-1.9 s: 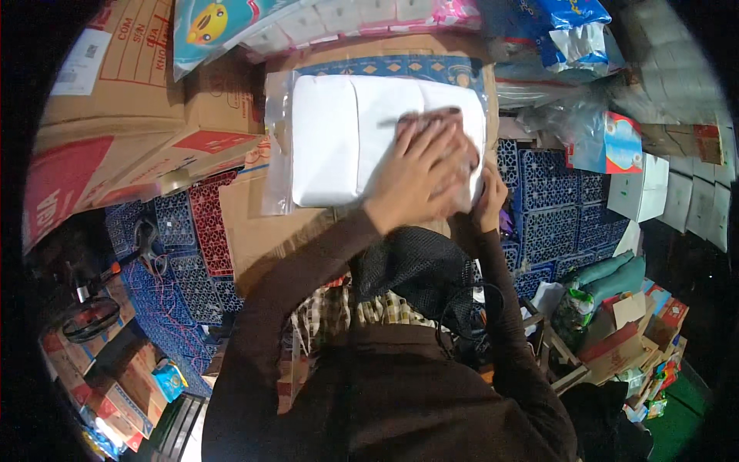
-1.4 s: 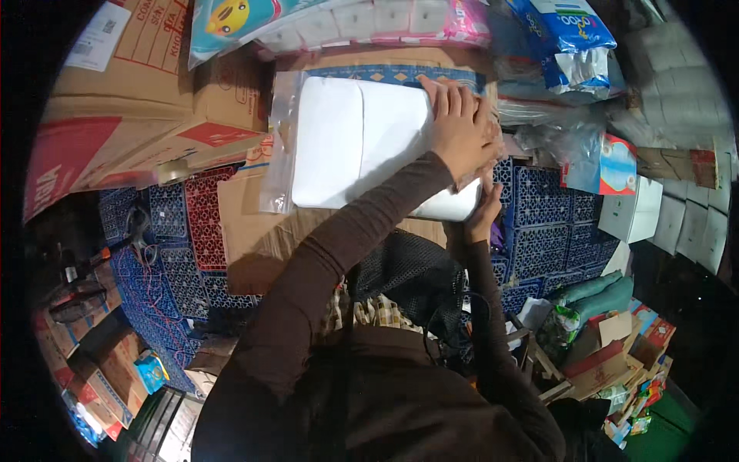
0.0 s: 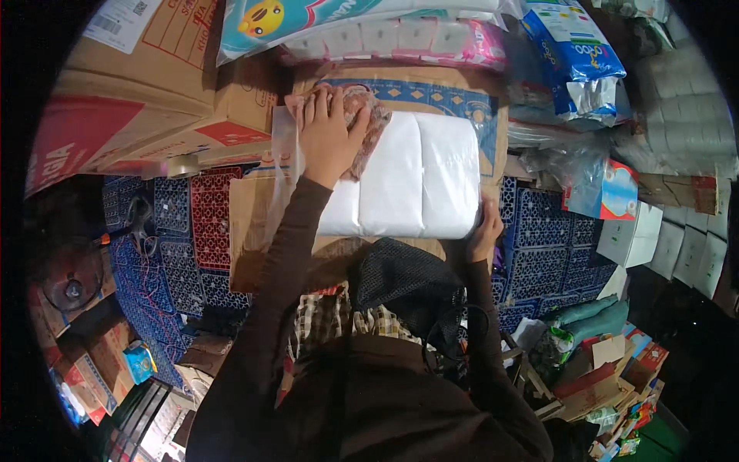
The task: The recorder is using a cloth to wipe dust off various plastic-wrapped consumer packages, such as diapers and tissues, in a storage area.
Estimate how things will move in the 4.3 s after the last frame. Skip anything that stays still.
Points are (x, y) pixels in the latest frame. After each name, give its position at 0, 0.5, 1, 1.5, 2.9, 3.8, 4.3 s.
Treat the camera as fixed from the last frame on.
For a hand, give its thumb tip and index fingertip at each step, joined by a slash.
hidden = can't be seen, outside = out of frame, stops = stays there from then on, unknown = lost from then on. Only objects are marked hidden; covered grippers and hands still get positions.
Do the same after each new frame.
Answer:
reddish-brown patterned cloth: (352, 125) (335, 180) (425, 159) (466, 182) (376, 162) (384, 158) (231, 174)
white and teal Caysi dry towel pack: (387, 173) (385, 174) (381, 173) (382, 168) (589, 40) (523, 53) (523, 53)
white and teal Caysi dry towel pack: (312, 17) (312, 17) (312, 17) (312, 17) (312, 17) (312, 17) (361, 6)
left hand: (363, 121)/(337, 89) (360, 205)/(353, 164) (427, 198)/(434, 149) (465, 214)/(467, 197) (341, 156)/(360, 152) (354, 156)/(375, 159) (238, 203)/(225, 185)
right hand: (490, 201)/(477, 190) (483, 203)/(471, 192) (481, 201)/(470, 191) (483, 176)/(470, 170) (621, 79)/(614, 68) (480, 139)/(487, 108) (443, 32)/outside

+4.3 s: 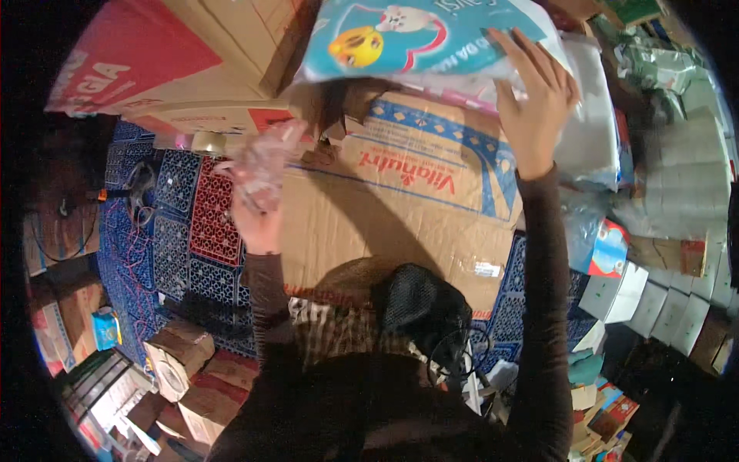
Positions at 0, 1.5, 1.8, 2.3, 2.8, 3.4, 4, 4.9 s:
reddish-brown patterned cloth: (263, 164) (438, 206) (434, 223) (441, 206) (466, 172) (469, 182) (431, 196) (387, 149)
white and teal Caysi dry towel pack: (433, 40) (416, 188) stops
left hand: (263, 195)/(254, 174) (450, 173)/(455, 147) (436, 226)/(443, 189) (441, 197)/(453, 160) (471, 157)/(483, 128) (467, 185)/(477, 151) (427, 218)/(437, 182) (388, 145)/(390, 114)
right hand: (503, 86)/(493, 43) (451, 168)/(456, 138) (440, 221)/(449, 183) (447, 191)/(460, 154) (485, 145)/(491, 122) (477, 167)/(488, 141) (437, 203)/(443, 170) (392, 132)/(393, 107)

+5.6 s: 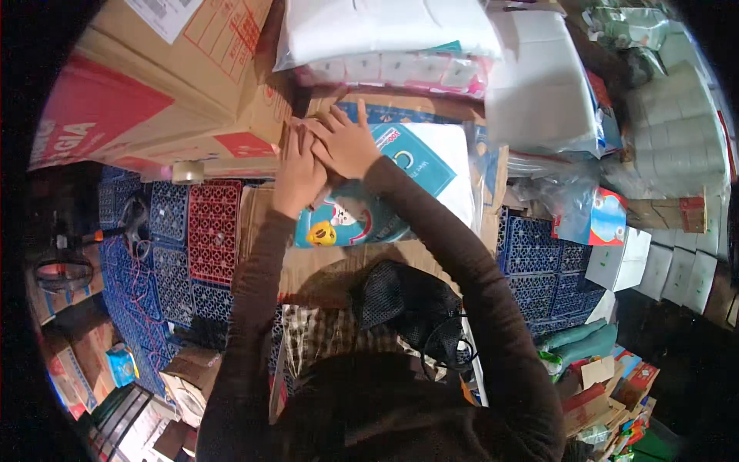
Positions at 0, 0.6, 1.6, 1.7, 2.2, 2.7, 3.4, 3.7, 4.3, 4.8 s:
reddish-brown patterned cloth: (323, 173) (429, 175) (349, 180) (348, 180) stops
white and teal Caysi dry towel pack: (540, 83) (540, 83) (567, 81) (574, 82) (594, 77) (580, 81) (546, 50) (593, 60) (610, 87) (604, 86)
left hand: (319, 163)/(308, 126) (426, 200)/(427, 173) (329, 172)/(340, 150) (328, 173)/(343, 149) (324, 168)/(345, 150) (323, 166)/(343, 146) stops
right hand: (314, 151)/(307, 125) (429, 195)/(432, 159) (580, 117)/(586, 121) (596, 123)/(595, 122) (616, 124)/(609, 122) (598, 109)/(588, 109) (561, 62)/(568, 66) (607, 90)/(613, 85) (626, 131)/(618, 126) (622, 129)/(621, 130)

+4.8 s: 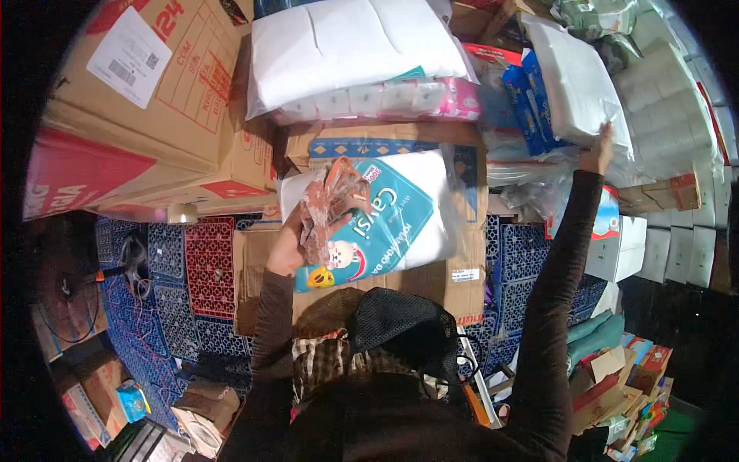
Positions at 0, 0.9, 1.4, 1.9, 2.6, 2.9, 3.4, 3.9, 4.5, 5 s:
reddish-brown patterned cloth: (330, 208) (347, 210) (303, 188) (202, 210) (395, 186) (411, 196) (331, 164) (273, 195) (268, 193) (291, 192)
white and teal Caysi dry towel pack: (577, 83) (506, 95) (472, 113) stops
white and teal Caysi dry towel pack: (369, 217) (369, 217) (372, 219) (363, 240) (372, 190) (372, 190) (372, 190) (376, 191) (435, 222) (521, 64)
left hand: (302, 200)/(323, 184) (339, 237)/(347, 211) (304, 208)/(294, 177) (206, 221)/(190, 195) (397, 208)/(395, 174) (408, 226)/(411, 186) (355, 182)/(347, 149) (284, 215)/(259, 197) (284, 209)/(273, 189) (292, 206)/(277, 187)
right hand: (602, 123)/(600, 124) (508, 154)/(546, 163) (443, 210)/(452, 204) (452, 249)/(465, 231) (392, 186)/(389, 158) (404, 203)/(414, 167) (323, 178)/(322, 145) (422, 186)/(458, 171) (539, 261)/(545, 223) (534, 116)/(553, 104)

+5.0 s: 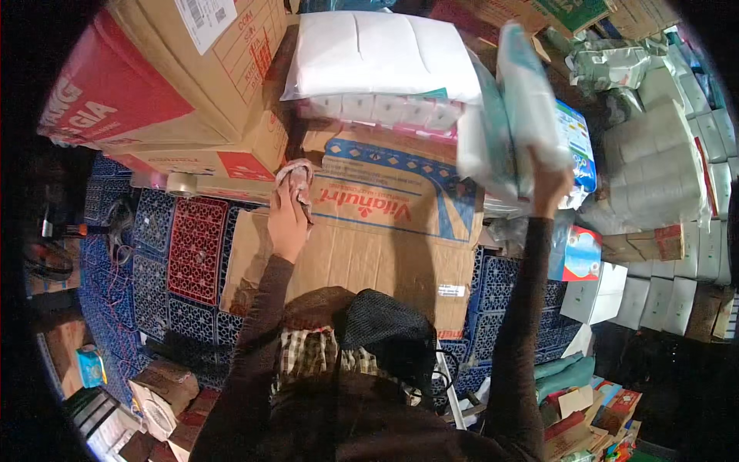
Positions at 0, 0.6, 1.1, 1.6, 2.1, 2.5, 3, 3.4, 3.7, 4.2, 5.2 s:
reddish-brown patterned cloth: (296, 185) (301, 184) (263, 195) (408, 233) (397, 193) (370, 222) (310, 188) (418, 204) (351, 199) (412, 228) (389, 233)
white and teal Caysi dry towel pack: (531, 104) (506, 137) stops
white and teal Caysi dry towel pack: (381, 55) (381, 60) (380, 191) (369, 220) (363, 223) (368, 223) (374, 218) (366, 223) (378, 222) stops
left hand: (294, 199)/(284, 177) (297, 199)/(288, 178) (264, 196)/(252, 178) (393, 268)/(400, 246) (303, 201)/(293, 176) (300, 205)/(282, 187) (298, 212)/(291, 194) (305, 210)/(295, 192) (307, 212)/(298, 195) (303, 207)/(297, 200) (297, 203)/(294, 199)
right hand: (535, 153)/(554, 144) (378, 95)/(370, 48) (376, 250)/(351, 218) (423, 239)/(427, 215) (400, 193)/(416, 174) (372, 227)/(368, 211) (298, 195)/(306, 174) (413, 191)/(422, 174) (346, 191)/(351, 169) (407, 239)/(404, 209) (379, 254)/(380, 220)

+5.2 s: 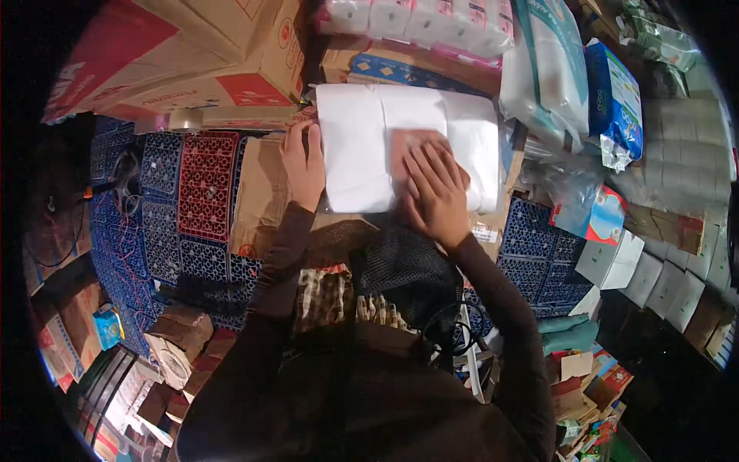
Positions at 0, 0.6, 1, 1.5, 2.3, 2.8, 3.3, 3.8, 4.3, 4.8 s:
reddish-brown patterned cloth: (420, 164) (424, 160) (453, 116) (446, 154) (441, 153) (441, 144) (398, 140) (422, 97) (423, 103) (403, 168)
white and teal Caysi dry towel pack: (408, 150) (406, 149) (405, 143) (405, 143) (405, 143) (405, 143) (405, 143) (396, 141) stops
left hand: (315, 129)/(311, 124) (314, 130)/(309, 124) (275, 140)/(272, 126) (404, 336)/(397, 299) (388, 312)/(390, 286) (376, 293)/(384, 272) (431, 188)/(422, 150) (476, 125)/(474, 95) (480, 124)/(485, 98) (434, 205)/(455, 182)
right hand: (408, 186)/(411, 150) (408, 183)/(409, 147) (454, 100)/(467, 87) (429, 174)/(435, 141) (422, 173)/(431, 141) (418, 156)/(429, 122) (420, 157)/(430, 124) (481, 179)/(494, 162) (478, 177)/(491, 162) (493, 181)/(494, 167)

